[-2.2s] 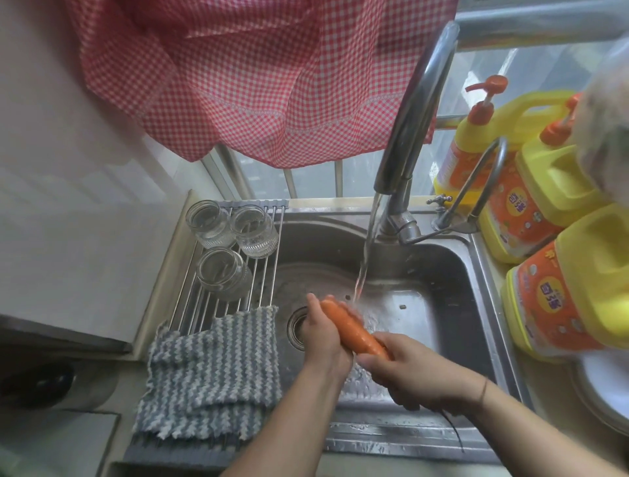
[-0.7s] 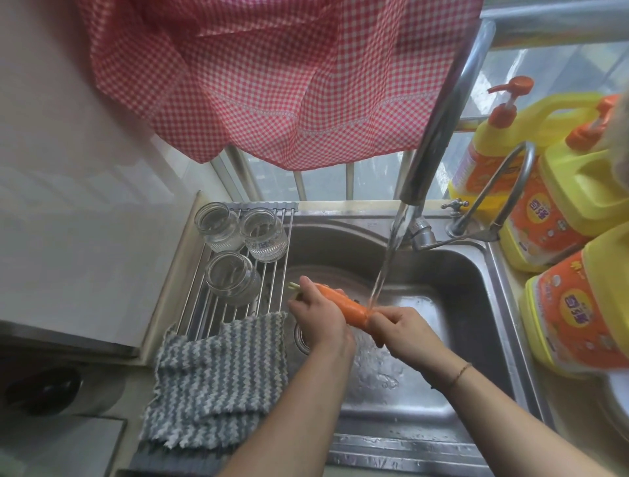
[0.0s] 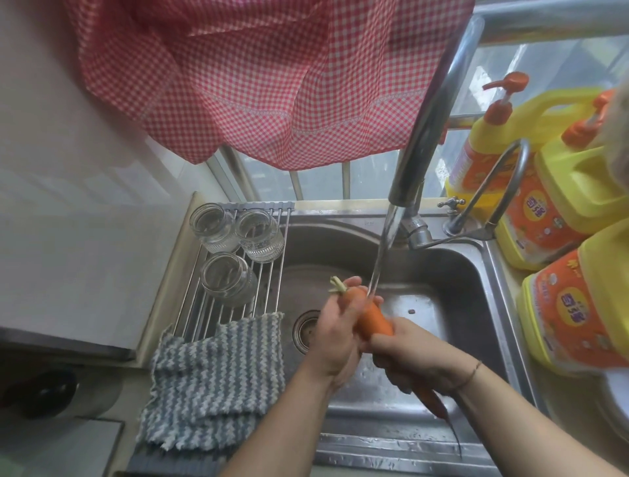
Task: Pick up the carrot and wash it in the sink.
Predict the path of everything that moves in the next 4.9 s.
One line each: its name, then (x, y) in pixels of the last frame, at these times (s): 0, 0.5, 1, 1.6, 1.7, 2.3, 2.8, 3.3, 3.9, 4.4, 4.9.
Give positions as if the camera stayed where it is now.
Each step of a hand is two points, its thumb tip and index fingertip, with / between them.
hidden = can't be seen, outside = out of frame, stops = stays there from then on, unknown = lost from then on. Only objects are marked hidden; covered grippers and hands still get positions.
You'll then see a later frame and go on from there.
orange carrot: (383, 332) (377, 344) (381, 336) (378, 342) (378, 341) (380, 335) (378, 339) (377, 337) (377, 339) (368, 346) (380, 335)
left hand: (367, 294)/(362, 283) (341, 294)/(362, 311) (368, 300)/(370, 311) (363, 331)/(364, 315) (367, 327)/(366, 319) (379, 317)/(372, 314) (367, 311)/(366, 315) (367, 307)/(365, 309) (331, 296)/(355, 296) (334, 297)/(350, 306) (376, 306)/(361, 296)
right hand: (362, 350)/(370, 349) (381, 366)/(377, 361) (389, 346)/(384, 341) (391, 351)/(383, 344) (391, 348)/(382, 340) (393, 342)/(387, 339) (391, 353)/(381, 347) (393, 347)/(379, 337) (362, 351)/(368, 345) (360, 359)/(374, 338) (384, 373)/(393, 341)

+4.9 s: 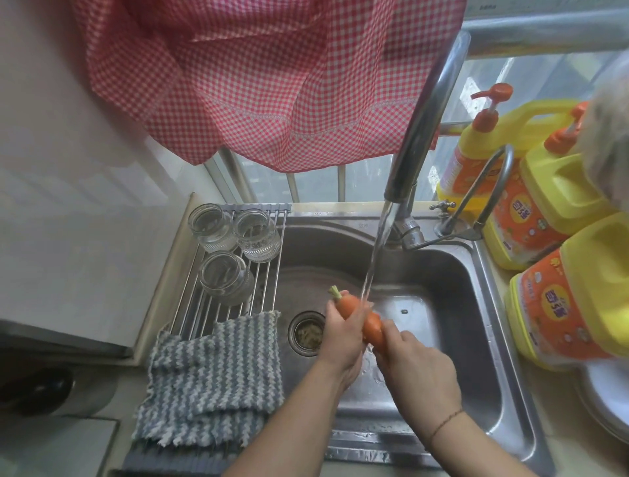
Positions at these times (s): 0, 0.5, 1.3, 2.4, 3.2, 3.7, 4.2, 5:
orange carrot: (374, 332) (368, 341) (397, 347) (363, 321) (359, 323) (363, 325) (363, 328) (358, 314)
left hand: (371, 304)/(356, 295) (372, 315)/(351, 313) (353, 316)/(364, 311) (373, 306)/(370, 309) (353, 307)/(362, 312) (364, 316)/(369, 319) (363, 312)/(368, 322) (320, 305)/(319, 297)
right hand: (378, 369)/(387, 338) (400, 396)/(388, 353) (396, 368)/(402, 360) (366, 332)/(377, 319) (364, 338)/(366, 312) (364, 343)/(362, 324) (363, 345)/(363, 323) (371, 315)/(367, 304)

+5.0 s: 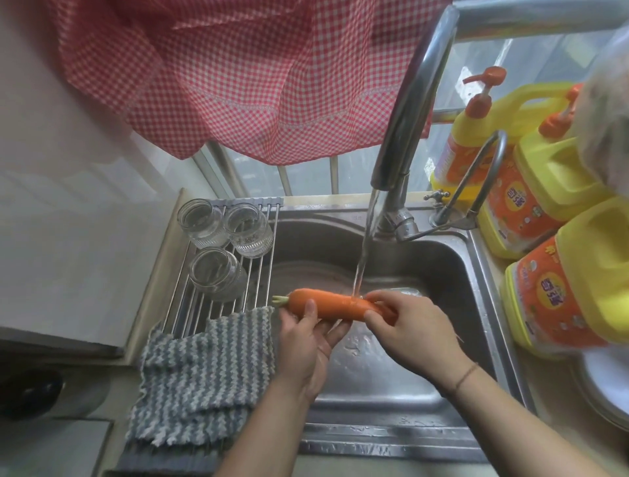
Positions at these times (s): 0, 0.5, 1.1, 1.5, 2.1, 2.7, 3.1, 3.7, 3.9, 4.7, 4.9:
orange carrot: (352, 308) (339, 303) (346, 299) (348, 318) (374, 325) stops
left hand: (313, 299)/(312, 291) (303, 297)/(296, 285) (313, 291)/(301, 278) (310, 280)/(316, 283) (330, 277)/(347, 286) (351, 305)/(351, 299) (348, 308)/(349, 300) (348, 304)/(350, 300) (346, 304)/(348, 303) (349, 313)/(354, 300) (351, 307)/(353, 297)
right hand: (365, 308)/(361, 297) (348, 298)/(352, 297) (358, 292)/(358, 297) (333, 320)/(341, 319) (370, 319)/(386, 347) (380, 348)/(389, 323) (379, 345)/(385, 318) (372, 357)/(384, 323) (370, 350)/(383, 322) (370, 360)/(384, 326) (371, 358)/(382, 329)

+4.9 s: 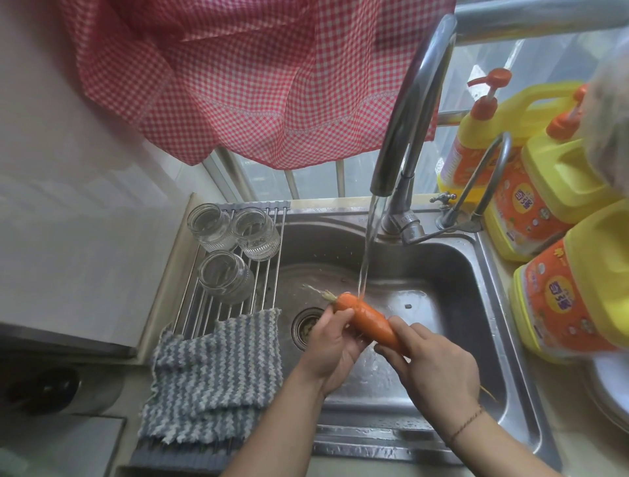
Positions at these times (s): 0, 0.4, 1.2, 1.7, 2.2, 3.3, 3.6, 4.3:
orange carrot: (382, 331) (377, 338) (385, 339) (388, 336) (386, 333) (378, 334) (367, 336) (377, 337)
left hand: (356, 309)/(358, 300) (345, 293)/(350, 306) (348, 320)/(354, 310) (343, 306)/(349, 305) (327, 295)/(325, 325) (360, 291)/(339, 283) (348, 299)/(332, 286) (351, 314)/(349, 291)
right hand: (376, 360)/(387, 331) (373, 356)/(385, 333) (383, 372)/(395, 345) (381, 364)/(396, 341) (380, 361)/(395, 338) (389, 388)/(399, 358) (378, 395)/(384, 357) (382, 366)/(392, 340)

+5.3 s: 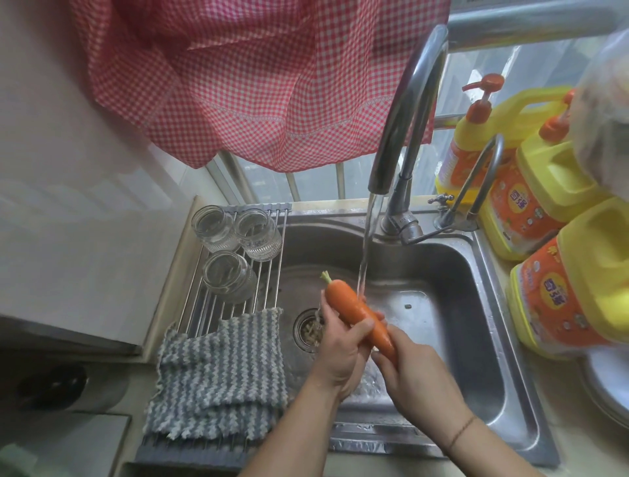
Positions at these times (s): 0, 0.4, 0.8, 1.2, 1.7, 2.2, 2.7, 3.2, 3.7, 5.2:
orange carrot: (371, 326) (364, 320) (360, 331) (365, 335) (362, 327) (366, 308) (354, 313) (346, 307) (346, 295) (349, 290)
left hand: (377, 326)/(340, 283) (342, 279)/(343, 288) (354, 291)/(350, 301) (314, 280)/(340, 289) (332, 283)/(349, 294) (368, 304)/(371, 297) (326, 281)/(360, 297) (301, 252)/(326, 257) (324, 266)/(338, 272) (334, 259)/(336, 258)
right hand: (372, 348)/(371, 318) (364, 336)/(363, 302) (366, 344)/(363, 301) (364, 367)/(378, 356) (362, 345)/(361, 331) (368, 329)/(359, 311) (362, 342)/(364, 311) (361, 323)/(365, 345) (352, 316)/(345, 290) (355, 300)/(349, 312)

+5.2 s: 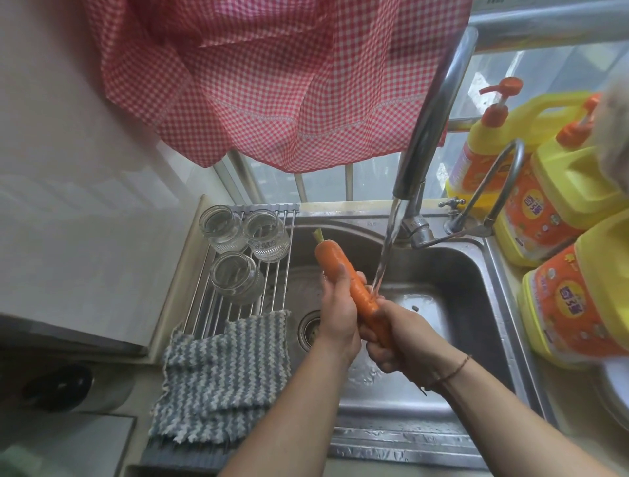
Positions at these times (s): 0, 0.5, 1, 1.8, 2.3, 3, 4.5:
orange carrot: (361, 294) (362, 295) (366, 308) (359, 303) (347, 301) (379, 323) (408, 348)
left hand: (345, 262)/(346, 261) (352, 267)/(354, 264) (362, 294)/(363, 294) (323, 254)/(339, 263) (296, 259)/(322, 263) (334, 265)/(348, 275) (364, 307)/(345, 331)
right hand: (367, 305)/(361, 317) (369, 303)/(353, 304) (369, 325)/(356, 329) (359, 309)/(365, 325) (373, 325)/(359, 321) (392, 350)/(410, 353) (428, 386)/(445, 372)

